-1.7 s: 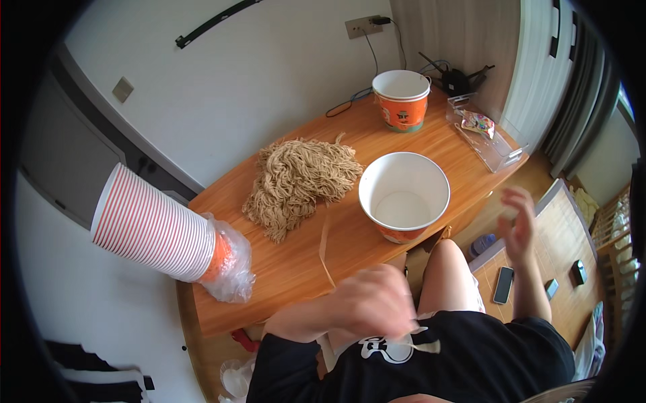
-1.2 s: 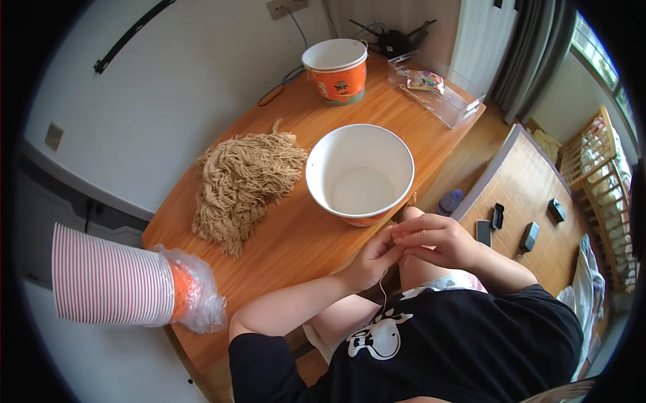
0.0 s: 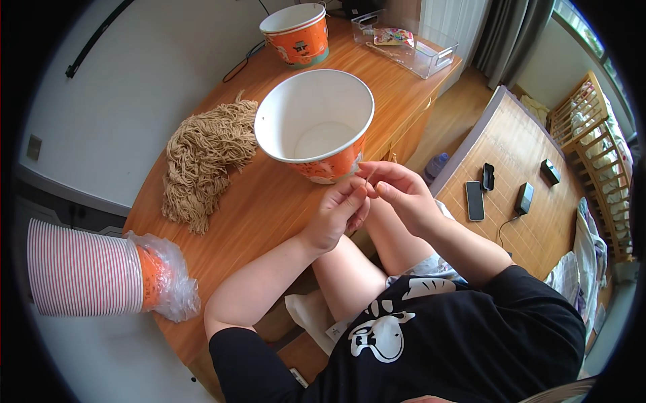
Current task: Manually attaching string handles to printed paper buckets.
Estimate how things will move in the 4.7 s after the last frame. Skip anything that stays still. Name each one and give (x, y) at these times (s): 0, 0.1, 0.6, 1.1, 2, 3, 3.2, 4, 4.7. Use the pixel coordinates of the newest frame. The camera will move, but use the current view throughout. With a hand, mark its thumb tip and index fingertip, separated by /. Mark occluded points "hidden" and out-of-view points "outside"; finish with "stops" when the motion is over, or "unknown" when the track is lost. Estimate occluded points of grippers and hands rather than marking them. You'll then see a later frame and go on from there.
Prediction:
orange printed paper bucket: (316, 126) (316, 126) (316, 124) (321, 116) (322, 116) (336, 115) stops
beige string: (365, 186) (367, 187) (347, 206) (346, 176) (366, 179) (336, 157) (337, 159) (336, 161) (332, 156)
left hand: (358, 185)/(370, 196) (361, 186)/(371, 199) (348, 174)/(358, 185) (342, 173)/(351, 188) (363, 185)/(361, 182) (337, 163)/(334, 167) (338, 163)/(335, 168) (337, 162)/(334, 166) (335, 159)/(331, 163)
right hand: (378, 185)/(362, 163) (379, 176)/(366, 156) (382, 115)/(373, 103) (372, 180)/(355, 165) (370, 178)/(375, 170) (366, 152)/(351, 141) (362, 156)/(346, 146) (359, 156)/(345, 144) (345, 144)/(335, 142)

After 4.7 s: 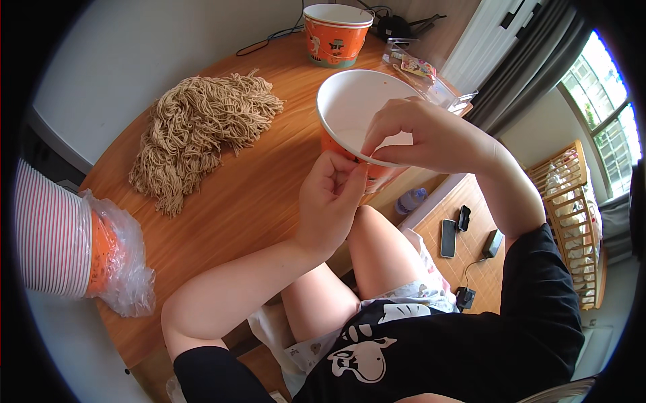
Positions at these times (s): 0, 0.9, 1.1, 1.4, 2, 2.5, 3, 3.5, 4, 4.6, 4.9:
orange printed paper bucket: (371, 123) (387, 121) (384, 122) (382, 121) (376, 118) (377, 118) (377, 118) (377, 117) (379, 116) (375, 118) (373, 120)
beige string: (362, 163) (377, 167) (373, 167) (374, 167) (367, 179) (373, 179) (369, 186) (372, 168) (374, 168) (374, 175) (364, 175)
left hand: (362, 167)/(356, 170) (370, 176)/(377, 175) (368, 175)/(380, 177) (370, 177)/(385, 179) (362, 172)/(374, 169) (368, 171)/(377, 163) (363, 167)/(372, 161) (364, 175)/(362, 166) (368, 173)/(376, 161) (363, 169)/(370, 161) (351, 163)/(362, 162)
right hand: (382, 154)/(371, 150) (382, 193)/(379, 185) (377, 197)/(376, 191) (369, 206)/(385, 185) (360, 209)/(366, 204) (377, 191)/(387, 172) (383, 182)/(386, 170) (379, 182)/(381, 170) (383, 176)/(389, 165) (382, 178)/(389, 170) (375, 185)/(380, 176)

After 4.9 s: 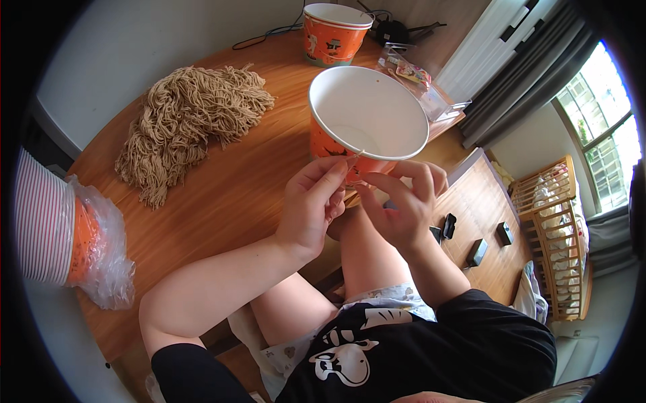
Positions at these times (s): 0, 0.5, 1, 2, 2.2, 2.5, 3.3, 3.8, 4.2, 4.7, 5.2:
orange printed paper bucket: (365, 121) (366, 119) (366, 120) (365, 119) (363, 119) (358, 115) (357, 114) (354, 113) (365, 119) (369, 134) (372, 135)
beige string: (352, 176) (353, 174) (355, 178) (358, 168) (358, 168) (351, 158) (355, 158) (358, 161) (358, 156) (365, 164) (358, 189)
left hand: (340, 163)/(351, 163) (339, 163)/(355, 167) (342, 165)/(356, 165) (350, 168)/(353, 161) (350, 168)/(351, 161) (349, 166)/(348, 159) (353, 165)/(352, 161) (350, 169)/(352, 159) (351, 170)/(347, 162) (358, 171)/(354, 163) (356, 179)/(355, 173)
right hand: (363, 188)/(368, 179) (354, 194)/(357, 181) (348, 198)/(354, 187) (378, 173)/(377, 167) (374, 173)/(371, 161) (369, 168)/(359, 153) (368, 168)/(362, 153) (369, 162)/(362, 150) (371, 165)/(369, 154) (379, 171)/(382, 162) (379, 176)/(384, 164)

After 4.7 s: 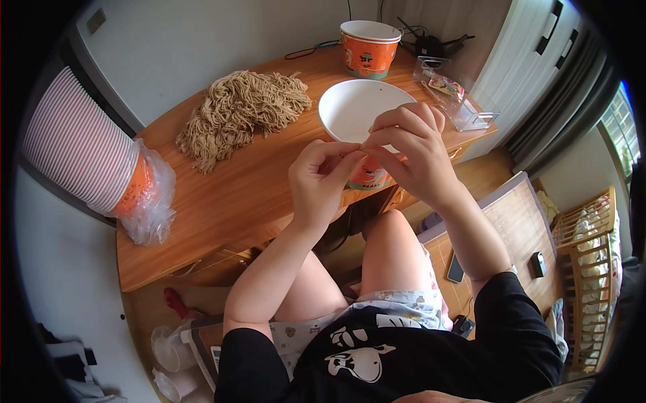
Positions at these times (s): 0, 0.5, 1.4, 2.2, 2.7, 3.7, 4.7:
beige string: (361, 149) (354, 169) (361, 167) (357, 167) (358, 167) (363, 166) (363, 165)
left hand: (358, 156)/(355, 149) (357, 163)/(355, 157) (357, 176)/(354, 171) (353, 173)/(350, 172) (352, 171)/(350, 170) (351, 168)/(352, 165) (347, 165)/(352, 164)
right hand: (372, 154)/(372, 146) (372, 160)/(374, 148) (374, 172)/(375, 164) (371, 178)/(371, 166) (372, 174)/(371, 165) (377, 175)/(378, 162) (376, 171)/(376, 160)

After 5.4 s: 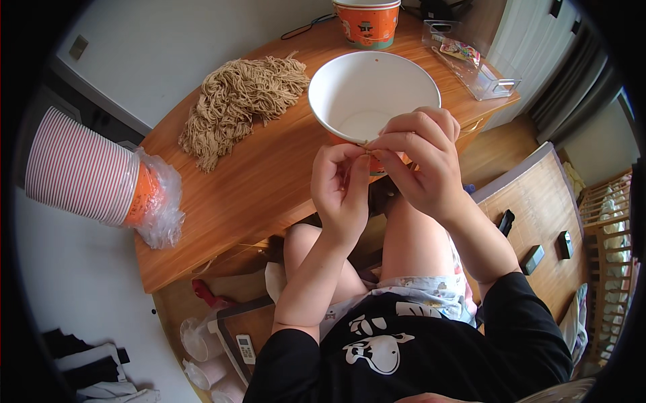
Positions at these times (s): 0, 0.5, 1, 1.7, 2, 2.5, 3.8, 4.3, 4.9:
beige string: (367, 150) (370, 151) (375, 153) (374, 157) (376, 160) stops
left hand: (364, 157)/(360, 152) (359, 157)/(363, 153) (366, 159)/(368, 154) (361, 165)/(363, 157) (362, 163)/(367, 155) (368, 170)/(367, 158) (377, 172)/(370, 162) (370, 172)/(366, 161) (370, 169)/(366, 160)
right hand: (379, 156)/(377, 146) (381, 157)/(380, 146) (385, 164)/(383, 154) (388, 169)/(398, 156) (396, 164)/(395, 156) (386, 165)/(386, 156) (392, 167)/(396, 156) (388, 169)/(388, 164) (403, 174)/(405, 169)

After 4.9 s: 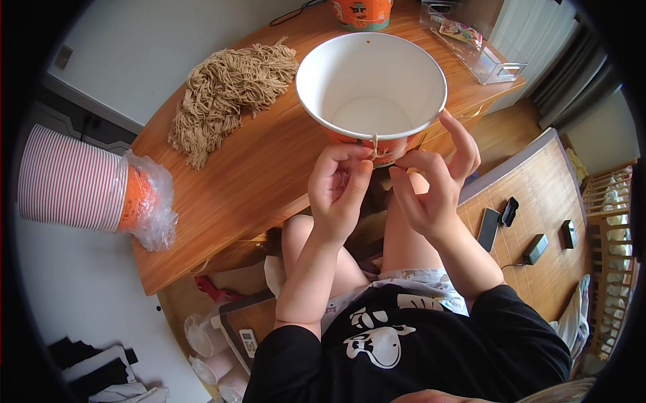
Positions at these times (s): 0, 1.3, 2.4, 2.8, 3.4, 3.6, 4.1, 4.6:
beige string: (376, 155) (358, 170) (349, 163) (354, 168) (355, 167) (352, 167) (357, 166) (357, 162)
left hand: (368, 162)/(363, 151) (354, 158)/(360, 152) (335, 154)/(343, 157) (349, 167)/(344, 158) (346, 168)/(341, 163) (344, 165)/(339, 164) (353, 165)/(346, 164) (356, 160)/(344, 163)
right hand: (404, 166)/(406, 161) (362, 181)/(364, 175) (363, 171)/(357, 175) (369, 174)/(360, 176) (367, 176)/(378, 164) (366, 176)/(375, 168) (372, 162)/(372, 175) (375, 158)/(366, 181)

